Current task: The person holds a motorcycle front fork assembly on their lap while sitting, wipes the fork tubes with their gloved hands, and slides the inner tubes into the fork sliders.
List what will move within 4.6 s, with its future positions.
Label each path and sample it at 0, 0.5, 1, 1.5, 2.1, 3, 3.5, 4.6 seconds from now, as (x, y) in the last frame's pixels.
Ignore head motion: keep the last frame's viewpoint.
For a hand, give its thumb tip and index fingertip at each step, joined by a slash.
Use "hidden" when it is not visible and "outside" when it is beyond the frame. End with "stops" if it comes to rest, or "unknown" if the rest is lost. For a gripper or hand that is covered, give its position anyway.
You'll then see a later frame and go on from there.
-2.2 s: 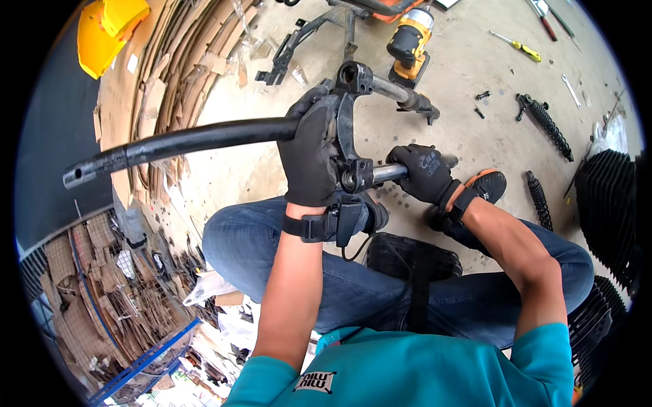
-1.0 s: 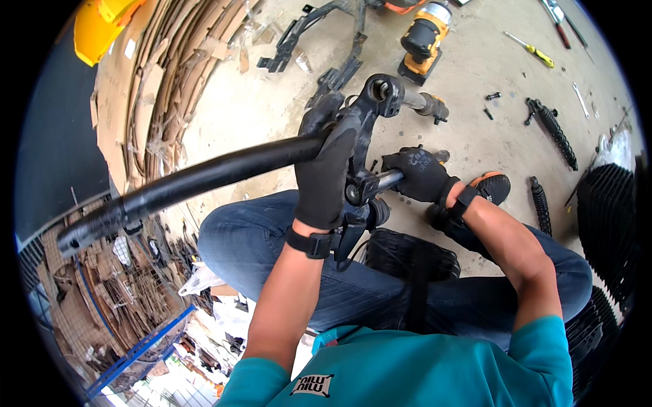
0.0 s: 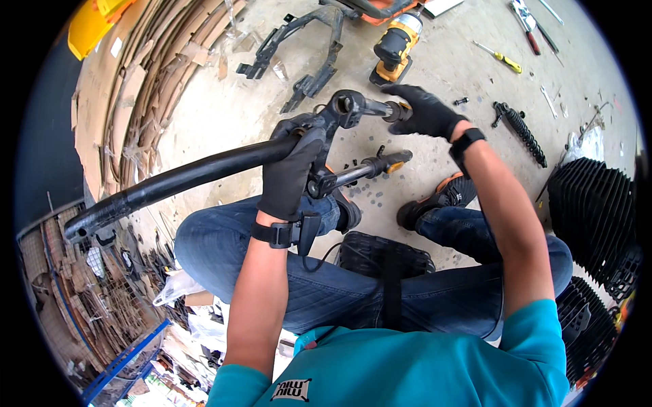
black motorcycle front fork assembly: (324, 137) (322, 127) (334, 146) (326, 152) (322, 154) (327, 154) (333, 154) (348, 137)
left hand: (316, 141)/(313, 123) (314, 131)/(300, 114) (317, 114)/(314, 120) (309, 126)/(311, 132) (307, 128)/(309, 134) (314, 130)/(314, 135) (315, 127)/(318, 128) (335, 136)/(344, 134)
right hand: (395, 126)/(387, 91) (391, 134)/(396, 126) (388, 162)/(397, 150) (385, 174)/(391, 166) (388, 178)/(392, 171) (388, 181)/(385, 168) (387, 179)/(390, 169) (391, 122)/(395, 109)

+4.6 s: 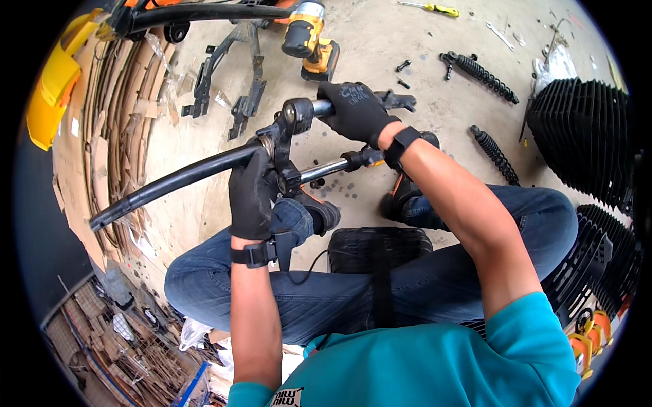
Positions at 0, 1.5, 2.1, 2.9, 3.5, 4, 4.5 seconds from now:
black motorcycle front fork assembly: (282, 144) (330, 134) (339, 127) (333, 117) (352, 120) (349, 114) (347, 113)
left hand: (263, 149)/(274, 143) (329, 144)/(347, 140) (339, 135)/(351, 146) (348, 133)/(357, 134) (349, 128)/(360, 132) (363, 122)/(369, 126) (365, 118)/(365, 122)
right hand: (325, 113)/(325, 99) (394, 391)/(371, 380) (400, 88)/(377, 58) (371, 105)/(383, 92) (411, 160)/(382, 127) (393, 168)/(399, 147) (419, 167)/(419, 147)

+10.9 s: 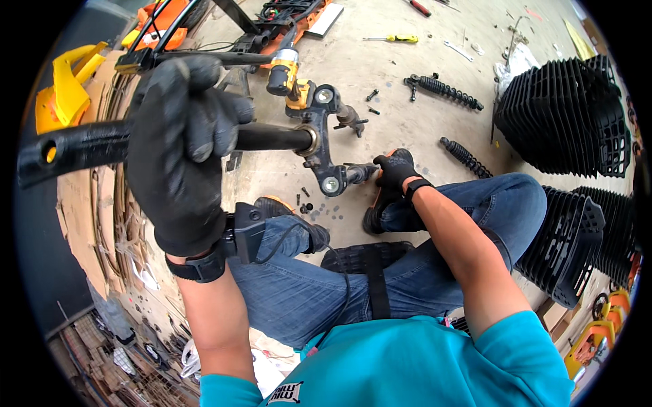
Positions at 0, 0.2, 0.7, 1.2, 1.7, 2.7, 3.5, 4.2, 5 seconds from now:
black motorcycle front fork assembly: (318, 139) (324, 137) (328, 136) (319, 129) (321, 130) (340, 130) (331, 125) (340, 120) (271, 153)
left hand: (156, 85)/(218, 63) (168, 73)/(231, 53) (175, 64)/(241, 39) (202, 46)/(229, 21) (182, 36)/(232, 20) (337, 75)/(323, 95) (363, 73)/(352, 80) (339, 86)/(335, 83) (217, 169)/(225, 153)
right hand: (379, 183)/(375, 163) (374, 183)/(369, 161) (366, 184)/(364, 162) (359, 183)/(358, 164) (356, 187)/(355, 166) (354, 183)/(353, 165) (359, 171)/(368, 154) (360, 129)/(366, 108) (352, 137)/(339, 110)

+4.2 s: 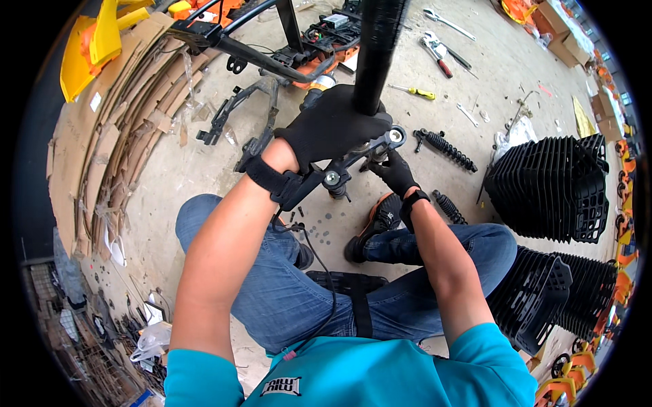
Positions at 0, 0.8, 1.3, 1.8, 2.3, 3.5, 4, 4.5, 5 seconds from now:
black motorcycle front fork assembly: (361, 154) (292, 166) (265, 180) (256, 190) (192, 196) (218, 221) (225, 222) (226, 225) (221, 224)
left hand: (385, 128)/(380, 124) (259, 163)/(270, 152) (219, 182)/(227, 172) (202, 194)/(212, 187) (137, 179)/(149, 182) (194, 197)/(197, 201) (204, 201)/(207, 207) (206, 203)/(206, 211) (197, 192)/(199, 201)
right hand: (369, 166)/(378, 149) (359, 172)/(354, 145) (339, 164)/(338, 146) (335, 165)/(340, 154) (300, 204)/(306, 192) (297, 253)/(306, 252) (301, 259)/(311, 257) stops

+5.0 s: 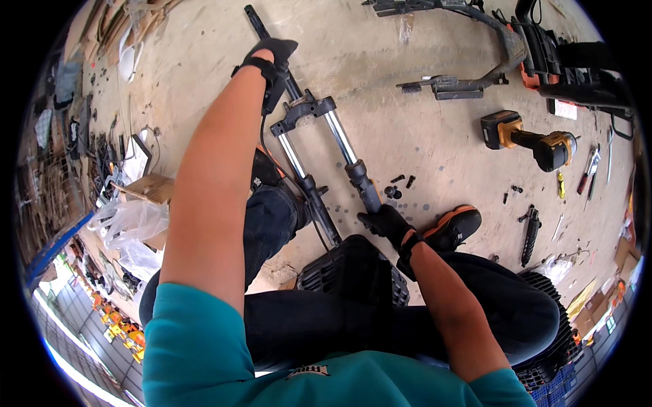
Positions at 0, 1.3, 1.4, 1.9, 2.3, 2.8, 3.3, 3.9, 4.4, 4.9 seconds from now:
black motorcycle front fork assembly: (302, 109) (309, 93) stops
left hand: (297, 44)/(290, 56) (58, 235)/(69, 232) (80, 220)/(94, 219) (134, 262)/(140, 255) (112, 225)/(122, 220) (109, 191)/(120, 186) (146, 191)/(150, 186) (78, 132)/(105, 114) unknown
right hand: (359, 216)/(368, 221) (374, 184)/(383, 178) (374, 185)/(382, 177) (368, 190)/(373, 184) (363, 195)/(374, 184) (356, 195)/(363, 198) (358, 199)/(367, 204) (345, 205)/(354, 211) (345, 192)/(351, 202) (348, 204)/(354, 207)

